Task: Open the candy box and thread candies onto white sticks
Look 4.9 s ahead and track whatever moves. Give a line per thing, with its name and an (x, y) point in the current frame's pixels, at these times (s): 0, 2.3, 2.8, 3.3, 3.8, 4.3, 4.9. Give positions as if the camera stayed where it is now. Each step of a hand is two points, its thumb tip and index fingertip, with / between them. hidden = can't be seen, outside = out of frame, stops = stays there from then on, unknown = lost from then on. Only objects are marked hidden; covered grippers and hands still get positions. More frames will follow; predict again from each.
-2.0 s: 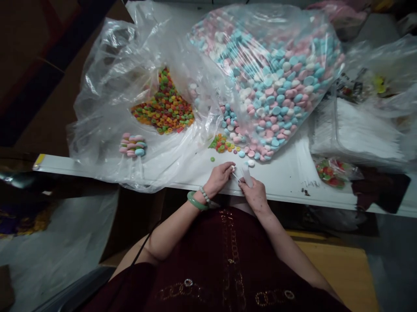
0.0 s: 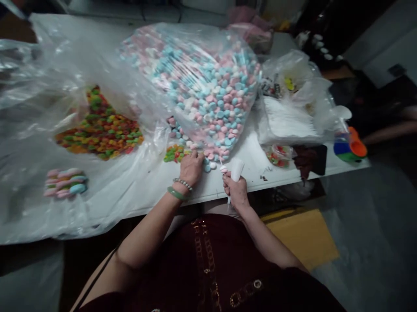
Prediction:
bundle of white sticks: (235, 174) hidden hidden (247, 185) (239, 182) (236, 181) (235, 180)
white skewer stick: (225, 176) hidden hidden (236, 170) (228, 184) (226, 184) (225, 183)
pale pink marshmallow: (223, 169) hidden hidden (234, 164) (226, 180) (223, 180) (223, 179)

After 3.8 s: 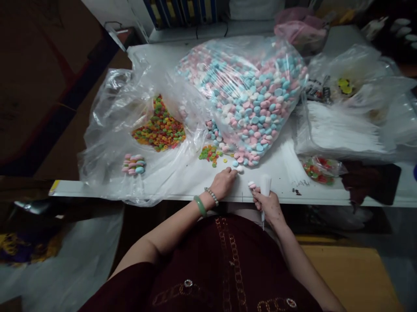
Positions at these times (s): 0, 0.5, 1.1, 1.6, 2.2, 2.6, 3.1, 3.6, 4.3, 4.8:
bundle of white sticks: (265, 189) (262, 188) (261, 187) (261, 187) (237, 190) (235, 192) (240, 193) (269, 184) (259, 186) (250, 191)
white skewer stick: (253, 189) (251, 189) (250, 188) (249, 187) (228, 190) (227, 194) (231, 191) (257, 180) (246, 184) (237, 188)
blue marshmallow: (235, 164) (235, 164) (235, 164) (235, 164) (235, 164) (235, 164) (235, 164) hidden hidden (217, 171)
yellow gummy candy: hidden hidden (211, 170) hidden hidden hidden hidden (254, 173) (244, 179) (234, 183)
pale pink marshmallow: (251, 185) (249, 184) (248, 183) (247, 184) (225, 187) (225, 192) (230, 190) (256, 177) (245, 182) (236, 186)
left hand: (233, 177)/(236, 177) (219, 174)/(221, 168) (209, 172)/(211, 169) (212, 173)/(212, 174) (218, 179)/(218, 179) (223, 187)/(219, 190) (231, 183)/(224, 190) (231, 164)/(235, 162) (222, 182)/(227, 178) (219, 173)/(221, 168)
right hand: (251, 191)/(253, 192) (250, 190)/(250, 190) (249, 190)/(251, 191) (249, 190)/(250, 190) (229, 195)/(225, 193) (229, 198)/(225, 197) (232, 195)/(231, 196) (255, 183)/(257, 184) (246, 189)/(247, 188) (238, 193)/(238, 194)

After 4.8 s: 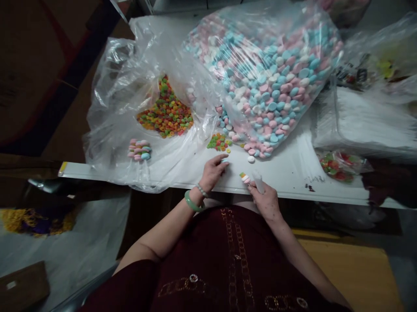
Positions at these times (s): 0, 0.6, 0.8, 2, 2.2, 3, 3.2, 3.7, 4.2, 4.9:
bundle of white sticks: (260, 185) (248, 184) (245, 184) (242, 174) (252, 172) (261, 174) (262, 173) (248, 180) (250, 178) (248, 183)
white skewer stick: (247, 180) (238, 180) (236, 180) (235, 175) (242, 174) (249, 173) (249, 173) (238, 179) stops
blue marshmallow: (225, 161) (228, 167) (231, 170) hidden hidden (245, 167) (246, 166) (234, 174) stops
yellow gummy candy: (243, 175) (235, 176) (234, 176) hidden hidden (247, 171) (248, 170) (236, 178) stops
pale pink marshmallow: (246, 179) (237, 179) (236, 178) hidden hidden (249, 173) (249, 173) (239, 180) stops
left hand: (228, 164)/(230, 158) (229, 162)/(230, 164) (231, 164)/(233, 166) (234, 170)/(238, 170) (235, 166)/(237, 162) (223, 167)/(225, 170) (227, 167)/(230, 168) (219, 165)/(223, 165) (216, 163)/(220, 164) (228, 164)/(226, 169)
right hand: (248, 186)/(247, 187) (241, 186)/(240, 189) (240, 185)/(237, 186) (234, 177)/(236, 182) (241, 176)/(243, 178) (249, 176)/(251, 177) (248, 176)/(251, 177) (242, 184)/(242, 185) (240, 183)/(242, 185) (238, 184)/(239, 186)

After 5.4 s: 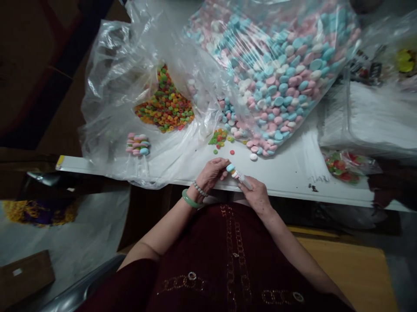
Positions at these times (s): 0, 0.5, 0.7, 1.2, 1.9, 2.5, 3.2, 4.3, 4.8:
bundle of white sticks: (246, 183) (255, 176) (286, 182) (282, 179) (280, 179) (265, 180) (253, 185) (246, 177) (236, 174)
white skewer stick: (235, 173) (243, 173) (272, 173) (267, 172) (267, 171) (249, 175) (240, 179) (232, 173) (225, 171)
blue marshmallow: (231, 168) (240, 170) (272, 168) (267, 166) (266, 164) (247, 170) (236, 175) (230, 169) (222, 170)
yellow gummy candy: (233, 172) (247, 171) (253, 170) (267, 169) (266, 169) (248, 174) (238, 178) hidden hidden
orange-yellow gummy candy: (247, 165) (265, 162) (271, 161) (266, 160) (265, 160) (244, 166) (233, 171) (229, 165) (196, 161)
white marshmallow: (253, 156) (253, 156) (254, 158) (236, 167) hidden hidden (227, 163) (228, 160) (219, 162)
pale pink marshmallow: (236, 175) (243, 174) (272, 174) (267, 174) (267, 172) (250, 177) (241, 181) (233, 175) (224, 175)
left hand: (232, 161)/(229, 168) (240, 162)/(237, 171) (254, 159)/(255, 159) (232, 169)/(236, 167) (236, 170)/(237, 169) (233, 167)/(239, 161) (229, 162)/(232, 159) (225, 156)/(230, 153) (218, 157)/(223, 159)
right hand: (239, 183)/(237, 183) (245, 178)/(245, 179) (268, 178)/(269, 178) (267, 177)/(268, 178) (265, 176)/(267, 177) (251, 182)/(251, 183) (243, 185)/(243, 188) (233, 182)/(233, 181) (225, 181)/(228, 179)

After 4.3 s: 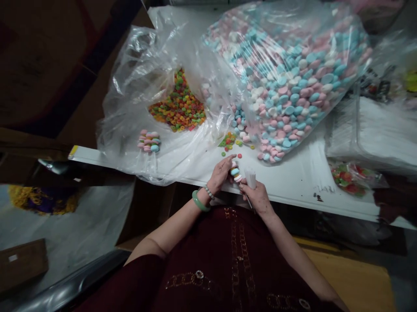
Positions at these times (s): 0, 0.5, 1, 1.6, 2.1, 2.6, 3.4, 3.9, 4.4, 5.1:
bundle of white sticks: (251, 180) (241, 177) (215, 179) (182, 180) (154, 155) (164, 167) (188, 152) (203, 168) (203, 162) (195, 170)
white skewer stick: (237, 176) (230, 173) (182, 156) (174, 152) (158, 165) (157, 149) stops
candy skewer with blue marshmallows: (155, 142) (155, 142) (155, 142) (155, 142) (155, 142) (154, 145) (173, 142) (187, 155) (186, 154) (175, 162)
blue marshmallow: (235, 172) (230, 171) (181, 154) (175, 151) (166, 148) (158, 145) stops
orange-yellow gummy candy: (235, 168) (203, 161) (170, 154) (165, 148) hidden hidden hidden hidden hidden hidden
white marshmallow: (235, 163) (225, 164) (166, 152) (160, 144) hidden hidden hidden hidden hidden hidden
pale pink marshmallow: (238, 178) (229, 177) (179, 161) (169, 157) hidden hidden hidden hidden hidden hidden
left hand: (232, 159)/(236, 156) (226, 159)/(230, 162) (169, 161)/(170, 159) (154, 162)/(156, 161) (143, 161)/(147, 163) (140, 156)/(145, 153) (164, 160)/(171, 156) (177, 147)/(178, 143) unknown
right hand: (238, 184)/(238, 184) (230, 183)/(233, 182) (178, 167)/(184, 163) (164, 163)/(173, 157) (146, 163)/(149, 160) (153, 162)/(157, 159) (177, 164)/(180, 162) (196, 174)/(194, 173) (191, 175)/(193, 170) (181, 178)/(188, 175)

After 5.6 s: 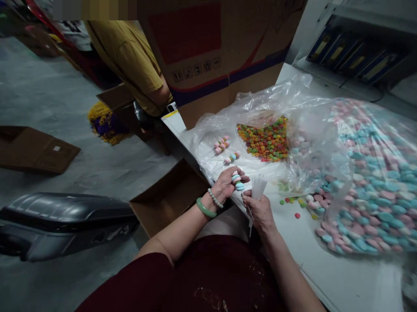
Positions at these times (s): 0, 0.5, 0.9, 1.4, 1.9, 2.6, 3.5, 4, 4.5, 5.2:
bundle of white sticks: (257, 192) (234, 179) (243, 165) (262, 186) (300, 227) (319, 247) (345, 261) (342, 259) stops
candy skewer with blue marshmallows: (238, 181) (221, 172) (233, 156) (228, 154) (225, 150) stops
white skewer stick: hidden hidden hidden hidden hidden (296, 257) (326, 243) (324, 241) stops
right hand: (242, 196)/(244, 195) (220, 184)/(223, 185) (229, 165)/(232, 166) (247, 187)/(248, 186) (281, 225)/(278, 223) (301, 237)/(294, 238) (324, 245)/(324, 246) (322, 245)/(323, 245) stops

